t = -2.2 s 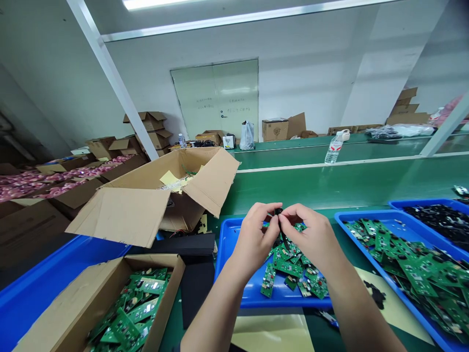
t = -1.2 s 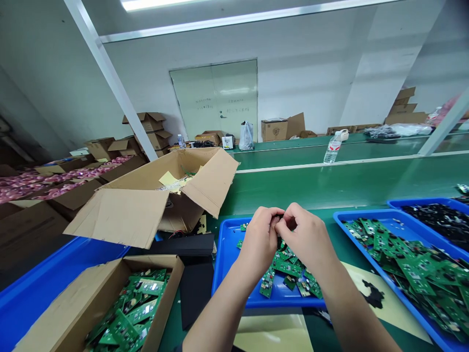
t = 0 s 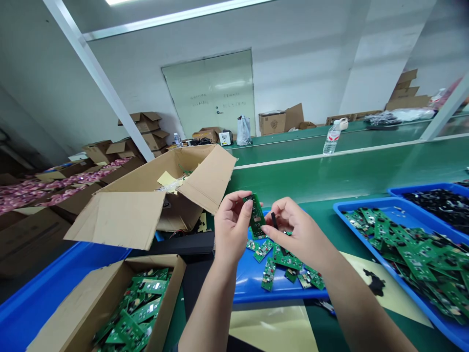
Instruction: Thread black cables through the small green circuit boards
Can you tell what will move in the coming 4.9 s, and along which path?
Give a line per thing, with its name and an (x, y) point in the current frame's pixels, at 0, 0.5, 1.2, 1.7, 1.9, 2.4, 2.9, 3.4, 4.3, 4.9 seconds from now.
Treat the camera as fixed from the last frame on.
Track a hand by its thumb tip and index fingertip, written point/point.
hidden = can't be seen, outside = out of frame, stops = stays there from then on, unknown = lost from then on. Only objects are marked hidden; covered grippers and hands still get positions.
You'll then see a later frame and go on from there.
small green circuit board: (255, 215) (251, 215) (357, 205) hidden hidden hidden hidden hidden hidden hidden
small green circuit board: hidden hidden hidden hidden hidden (296, 233) (277, 215) (248, 205) (251, 214) (250, 213)
short black strip: (274, 220) (270, 218) hidden hidden hidden hidden hidden (284, 197) (272, 218) (267, 217)
left hand: (254, 200)/(250, 194) (246, 199)/(244, 195) (246, 197)/(240, 187) (244, 205)/(242, 195) (246, 205)/(245, 196) (247, 204)/(253, 197) (263, 213)/(259, 195) (257, 208)/(249, 210) (273, 215)/(268, 213) (272, 214)/(265, 216)
right hand: (264, 228)/(273, 220) (260, 226)/(270, 218) (358, 200)/(360, 196) unknown

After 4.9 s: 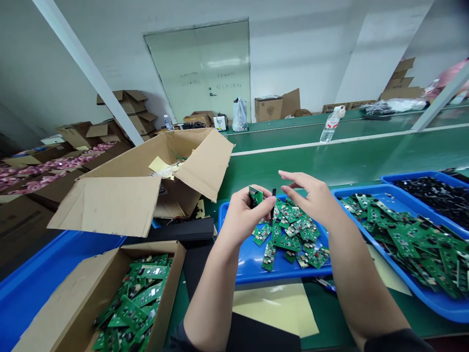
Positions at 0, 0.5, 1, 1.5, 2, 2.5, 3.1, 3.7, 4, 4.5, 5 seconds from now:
small green circuit board: (256, 198) (258, 196) (253, 195) (271, 210) (272, 210) (271, 209) (271, 209) (272, 206) (276, 201) (271, 200) (280, 214)
short black strip: (273, 201) (275, 195) (293, 194) (278, 198) (277, 197) (277, 196) (277, 196) (278, 194) (281, 193) (273, 188) (296, 183)
left hand: (279, 198)/(271, 201) (279, 194)/(275, 204) (264, 189)/(264, 190) (275, 204)/(280, 209) (275, 201)/(281, 208) (276, 199)/(280, 209) (277, 201)/(283, 205) (279, 195)/(291, 197) (281, 196)/(291, 197) (276, 194)/(274, 210) (287, 208)/(306, 193)
right hand: (282, 188)/(275, 179) (279, 200)/(282, 211) (296, 202)/(300, 214) (282, 202)/(287, 216) (283, 201)/(287, 214) (283, 201)/(287, 214) (283, 201)/(287, 215) (284, 198)/(288, 211) (289, 193)/(284, 198) (283, 202)/(270, 176) (311, 198)/(321, 162)

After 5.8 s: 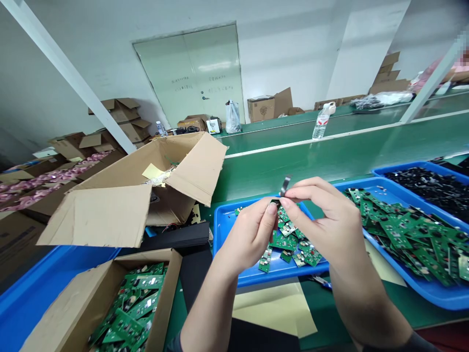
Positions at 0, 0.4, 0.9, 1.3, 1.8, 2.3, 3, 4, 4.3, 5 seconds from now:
small green circuit board: (276, 207) (275, 205) (268, 205) (271, 202) (271, 203) (277, 208) (265, 196) (281, 209) (274, 202) (273, 203)
short black strip: (284, 187) (279, 188) (266, 190) (282, 208) (280, 208) (282, 208) (271, 196) (285, 198) (287, 190) hidden
left hand: (278, 204)/(278, 230) (281, 204)/(279, 228) (274, 209)/(285, 185) (274, 211)/(277, 177) (279, 214)/(278, 189) (284, 224)/(285, 194) (272, 208)/(268, 181) (288, 225)/(288, 208) (285, 214)/(281, 192) (281, 213)/(279, 190)
right hand: (286, 200)/(284, 204) (284, 199)/(280, 207) (281, 203)/(267, 191) (288, 201)/(288, 218) (278, 214)/(286, 226) (279, 214)/(289, 222) (279, 201)/(277, 205) (290, 197)/(285, 191) (301, 191)/(298, 177) (291, 206)/(283, 209)

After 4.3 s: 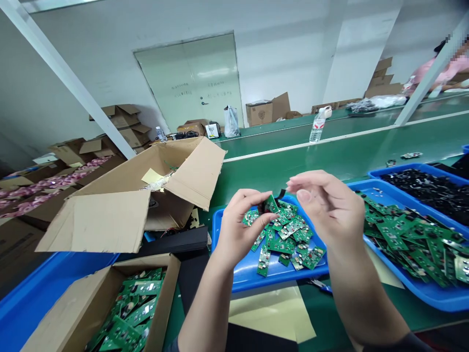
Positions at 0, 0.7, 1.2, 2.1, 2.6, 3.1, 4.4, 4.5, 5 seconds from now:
left hand: (280, 217)/(276, 196) (276, 217)/(274, 194) (279, 218)/(277, 196) (274, 215)/(271, 193) (277, 217)/(276, 196) (284, 212)/(278, 205) (264, 202)/(267, 187) (264, 202)/(269, 190) (268, 204)/(274, 193)
right hand: (294, 196)/(291, 182) (285, 210)/(277, 213) (287, 210)/(281, 217) (281, 209)/(282, 217) (282, 206)/(282, 214) (280, 201)/(284, 207) (270, 198)/(267, 205) (270, 198)/(269, 205) (273, 201)/(272, 208)

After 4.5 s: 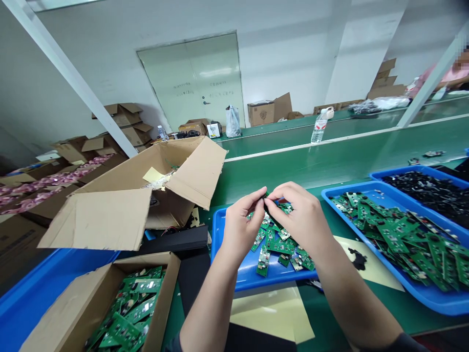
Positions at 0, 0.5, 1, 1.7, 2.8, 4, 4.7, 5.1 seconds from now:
small green circuit board: (265, 202) (268, 205) (271, 209) (275, 217) (405, 242) hidden hidden hidden
left hand: (265, 203)/(270, 190) (269, 205)/(274, 194) (265, 200)/(261, 186) (263, 201)/(268, 202) (293, 225)/(294, 216) (291, 228)/(295, 219) (291, 229)/(294, 223) (291, 229)/(294, 224)
right hand: (271, 198)/(270, 206) (274, 201)/(272, 209) (276, 201)/(275, 192) (280, 222)/(280, 199) (384, 235)/(386, 228) (351, 256)/(352, 251) stops

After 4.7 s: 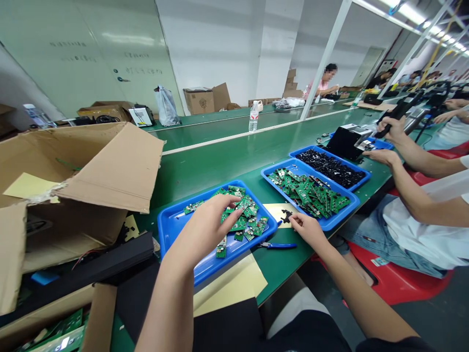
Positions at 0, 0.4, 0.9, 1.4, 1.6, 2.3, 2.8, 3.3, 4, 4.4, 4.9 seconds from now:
black foam sheet: (220, 326) (220, 326) (220, 326) (220, 326) (220, 326) (220, 326) (231, 350) outside (238, 325) (228, 322) (231, 304)
long black strip: hidden hidden hidden hidden hidden hidden hidden hidden (246, 283) (278, 259) (318, 229)
left hand: (240, 210)/(242, 204) (239, 210)/(242, 206) (238, 210)/(240, 204) (237, 212)/(240, 207) (232, 215)/(236, 208) outside/(153, 339) outside outside outside/(183, 339) outside/(187, 343) (224, 249)/(218, 244)
right hand: (286, 221)/(286, 218) (285, 221)/(285, 217) (284, 220)/(284, 218) (285, 221)/(288, 219) (287, 223)/(290, 221) (294, 224)/(303, 234) (266, 271)/(264, 266) outside (261, 258)/(259, 260) unknown

